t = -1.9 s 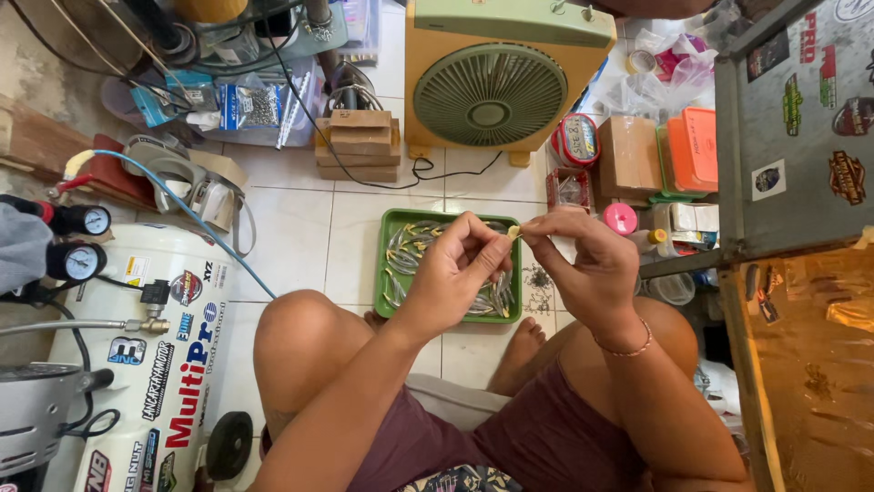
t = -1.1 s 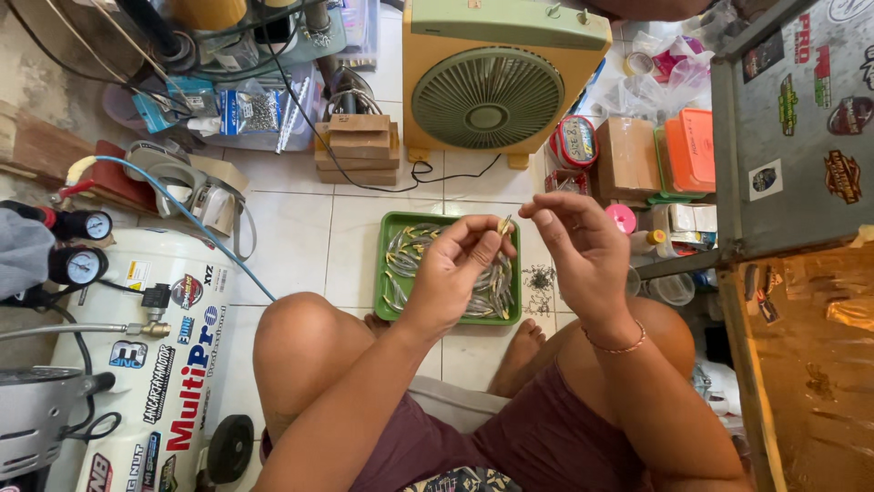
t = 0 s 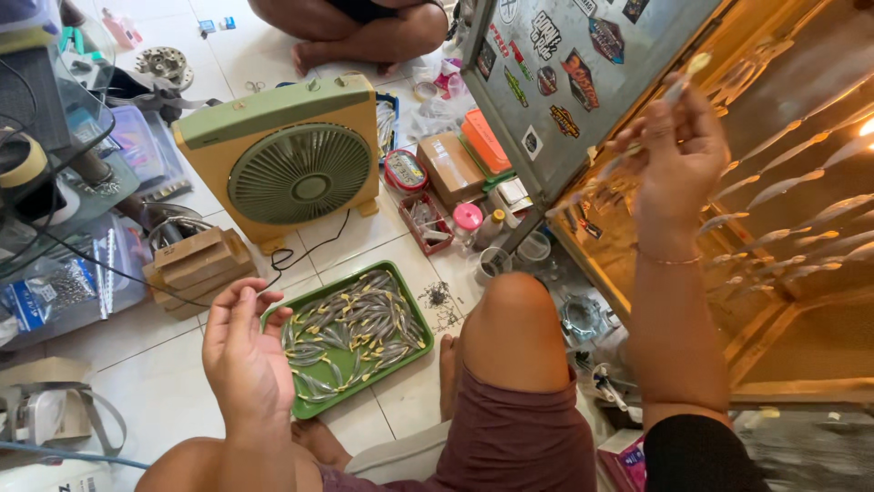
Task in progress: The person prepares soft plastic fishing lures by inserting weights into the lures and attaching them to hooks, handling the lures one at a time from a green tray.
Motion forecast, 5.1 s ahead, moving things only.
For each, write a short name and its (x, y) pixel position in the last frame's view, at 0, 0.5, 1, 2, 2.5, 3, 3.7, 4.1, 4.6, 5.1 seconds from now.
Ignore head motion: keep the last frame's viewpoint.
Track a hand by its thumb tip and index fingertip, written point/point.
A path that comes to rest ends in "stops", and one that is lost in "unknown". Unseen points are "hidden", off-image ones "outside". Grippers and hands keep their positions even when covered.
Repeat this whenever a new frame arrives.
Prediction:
grey fishing lure with yellow tip and linked lures: (679, 86) (751, 76) (756, 71) hidden hidden hidden hidden hidden hidden hidden
grey fishing lure with yellow tip: hidden hidden hidden hidden hidden hidden hidden (267, 249) (307, 300) (297, 297)
left hand: (248, 295)/(251, 288) (253, 295)/(255, 285) (256, 293)/(258, 285) (259, 295)/(259, 285) (242, 301)/(244, 293) (223, 298)/(223, 289) (243, 285)/(246, 278) (234, 287)/(232, 265) (284, 291)/(281, 282) (275, 291)/(284, 291)
right hand: (657, 102)/(667, 80) (762, 73)/(777, 71) (766, 91)/(783, 66) (582, 155)/(581, 149) (342, 260)/(349, 259) (383, 307)/(388, 302) (378, 338)/(377, 330) (290, 263)/(261, 238) (324, 313)/(308, 290) (316, 307)/(310, 303)

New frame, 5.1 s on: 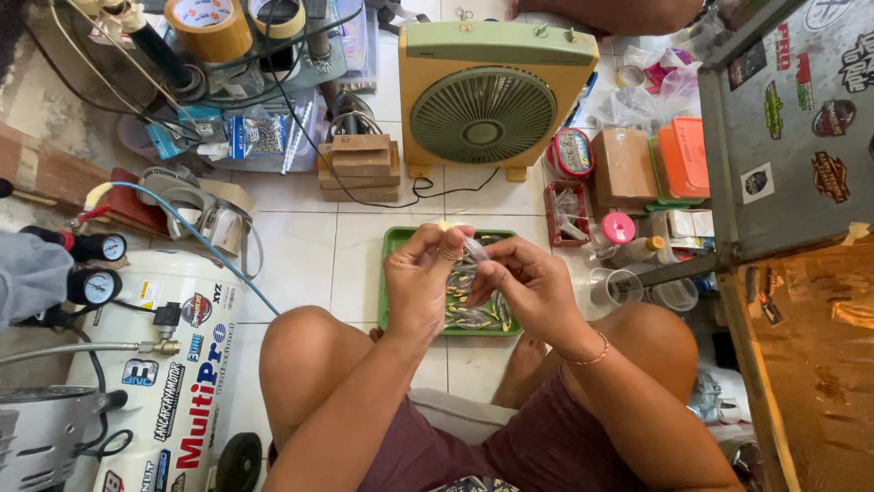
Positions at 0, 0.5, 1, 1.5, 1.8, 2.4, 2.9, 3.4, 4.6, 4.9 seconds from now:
grey fishing lure with yellow tip: (471, 246) (457, 233) (447, 236) (441, 237) (439, 238) (448, 237) (470, 234) (484, 230) (476, 248) (478, 258)
left hand: (459, 232)/(463, 235) (445, 227)/(453, 208) (437, 223)/(461, 219) (428, 222)/(448, 219) (427, 222)/(445, 221) (443, 221)/(452, 218) (466, 221)/(475, 217) (482, 224)/(493, 223) (470, 242)/(479, 243) (477, 256)/(481, 259)
right hand: (482, 264)/(476, 256) (605, 206)/(591, 225) (666, 198)/(658, 195) (694, 199)/(685, 193) (669, 205)/(664, 198) (566, 315)/(568, 307) (553, 312)/(552, 303) (545, 277)/(545, 280) (501, 248)/(494, 237) (491, 258)/(487, 247)

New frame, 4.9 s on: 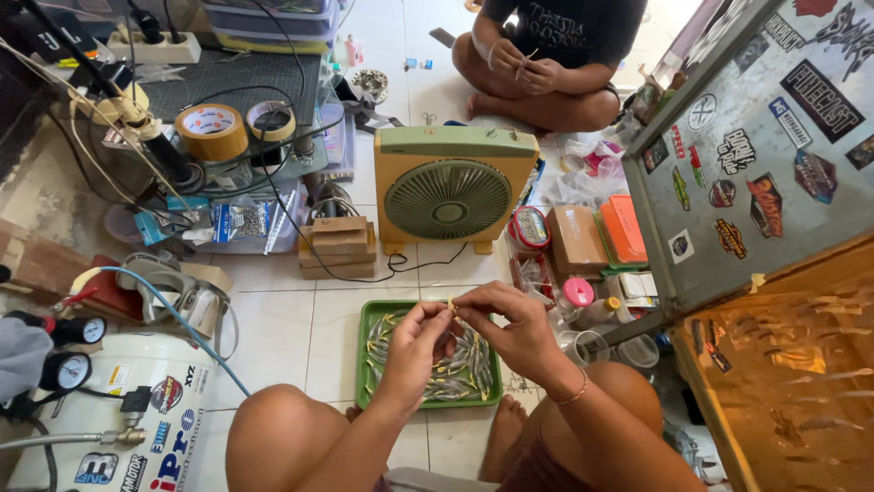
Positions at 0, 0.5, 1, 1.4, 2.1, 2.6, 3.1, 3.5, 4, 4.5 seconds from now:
grey fishing lure with yellow tip: (449, 316) (459, 311) (453, 308) (456, 309) (462, 304) (461, 308) (483, 288) (506, 278) (516, 276) (509, 286)
left hand: (448, 313)/(452, 316) (455, 312)/(455, 321) (445, 305)/(451, 303) (447, 307)/(453, 311) (459, 307)/(457, 318) (456, 306)/(460, 312) (432, 282)/(433, 282) (414, 336)/(412, 338) (403, 378)/(398, 379) (409, 374)/(400, 370)
right hand: (459, 312)/(455, 303) (468, 310)/(464, 304) (465, 304)/(463, 296) (462, 305)/(461, 300) (474, 298)/(470, 289) (467, 299)/(464, 290) (505, 266)/(500, 261) (520, 260)/(520, 255) (517, 268)/(516, 262) (508, 276)/(506, 272)

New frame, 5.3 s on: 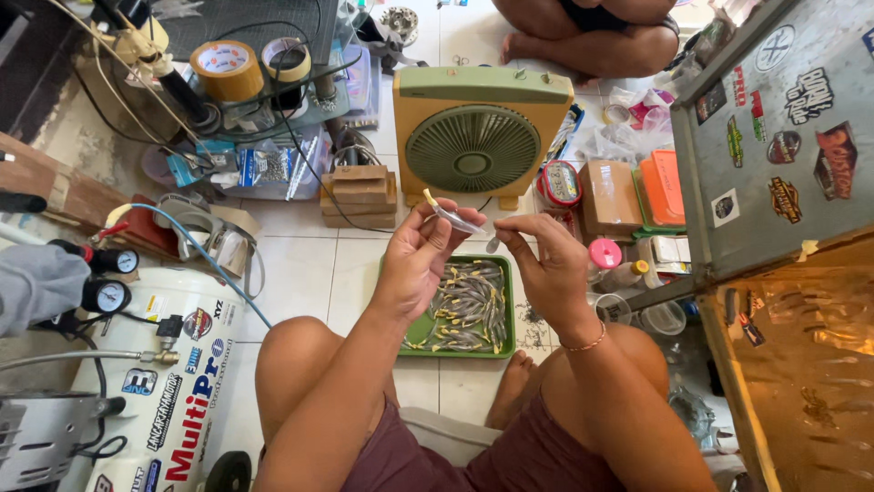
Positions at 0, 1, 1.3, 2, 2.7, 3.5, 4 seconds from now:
grey fishing lure with yellow tip: (493, 243) (461, 252) (459, 255) hidden hidden hidden hidden
grey fishing lure with yellow tip: (455, 219) (434, 227) (432, 228) (474, 245) (474, 251) (441, 232) (454, 223)
left hand: (446, 221)/(451, 205) (426, 229)/(431, 215) (424, 229)/(428, 216) (471, 261)/(481, 252) (469, 258)/(477, 248) (443, 242)/(450, 232) (454, 230)/(461, 232)
right hand: (501, 228)/(499, 224) (472, 239)/(469, 234) (464, 245)/(464, 236) (476, 238)/(470, 240) (477, 233)/(470, 240) (562, 309)/(560, 310) (521, 312)/(526, 317)

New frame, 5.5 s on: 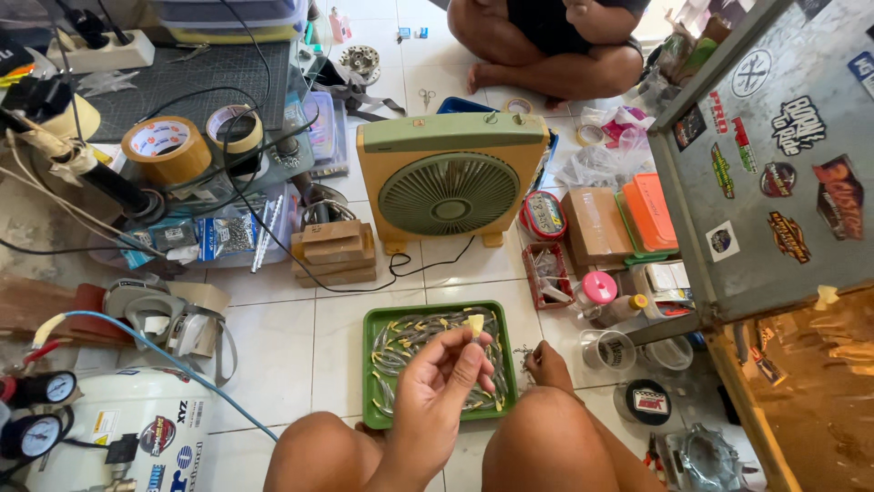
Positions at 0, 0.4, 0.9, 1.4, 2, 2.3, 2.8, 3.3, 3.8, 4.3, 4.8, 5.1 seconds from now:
grey fishing lure with yellow tip: (477, 336) (453, 347) (455, 366) (447, 365) (448, 367) (447, 369) (445, 367) (443, 369) (447, 361) (454, 354) (528, 342) (522, 325)
left hand: (474, 353)/(482, 338) (456, 353)/(474, 354) (445, 369)/(465, 363) (435, 367)/(446, 361) (434, 370)/(447, 367) (435, 370)/(446, 376) (433, 368)/(444, 374) (434, 368)/(441, 377) (448, 368)/(450, 376) (455, 359)/(465, 353) (433, 322)/(426, 327) (409, 397)/(384, 387)
right hand: (530, 358)/(535, 361) (584, 271)/(589, 274) (478, 362)/(472, 349) (461, 368)/(463, 339) (454, 367)/(451, 369) (455, 365)/(453, 370) (453, 360)/(452, 363) (452, 362)/(450, 370) (466, 356)/(462, 350) (462, 353)/(457, 343) (534, 313)/(526, 305) (537, 304)/(532, 297)

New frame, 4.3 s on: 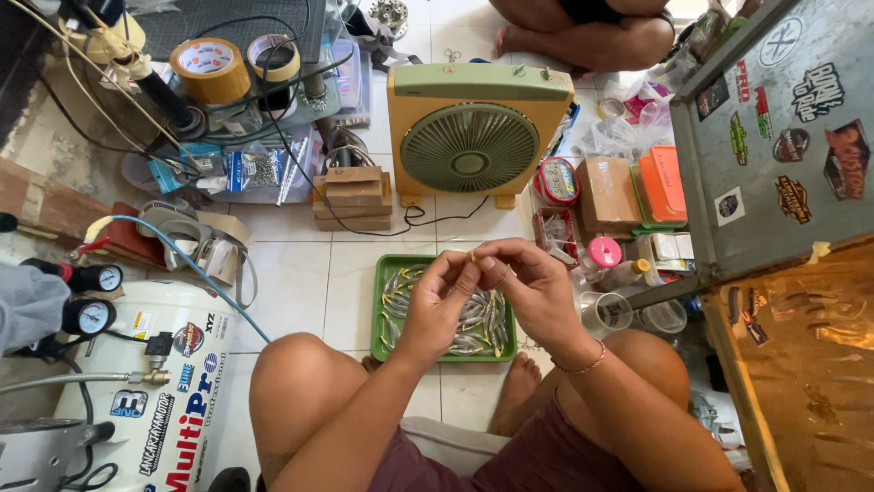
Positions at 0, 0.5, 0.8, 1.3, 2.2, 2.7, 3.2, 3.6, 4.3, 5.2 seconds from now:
grey fishing lure with yellow tip: (475, 262) (545, 251) (540, 237) (534, 234) (504, 249) (479, 266) (489, 262) (489, 258) hidden hidden
grey fishing lure with yellow tip: hidden hidden hidden hidden (473, 216) (444, 233) (458, 228) (460, 222) (449, 218) (434, 221)
left hand: (477, 266)/(485, 264) (446, 266)/(438, 271) (416, 339)/(392, 328) (404, 329)/(391, 321) (447, 198)/(459, 191) (407, 214)/(429, 206) (424, 207)/(444, 201) (430, 200)/(449, 195) (452, 213)/(458, 195) (427, 215)/(446, 220)
right hand: (484, 261)/(479, 252) (553, 225)/(547, 217) (556, 219)/(552, 212) (545, 216)/(542, 211) (512, 230)/(509, 222) (488, 251)/(485, 244) (501, 244)/(498, 238) (499, 240)/(498, 234) (485, 242)/(485, 231) (628, 204)/(626, 191)

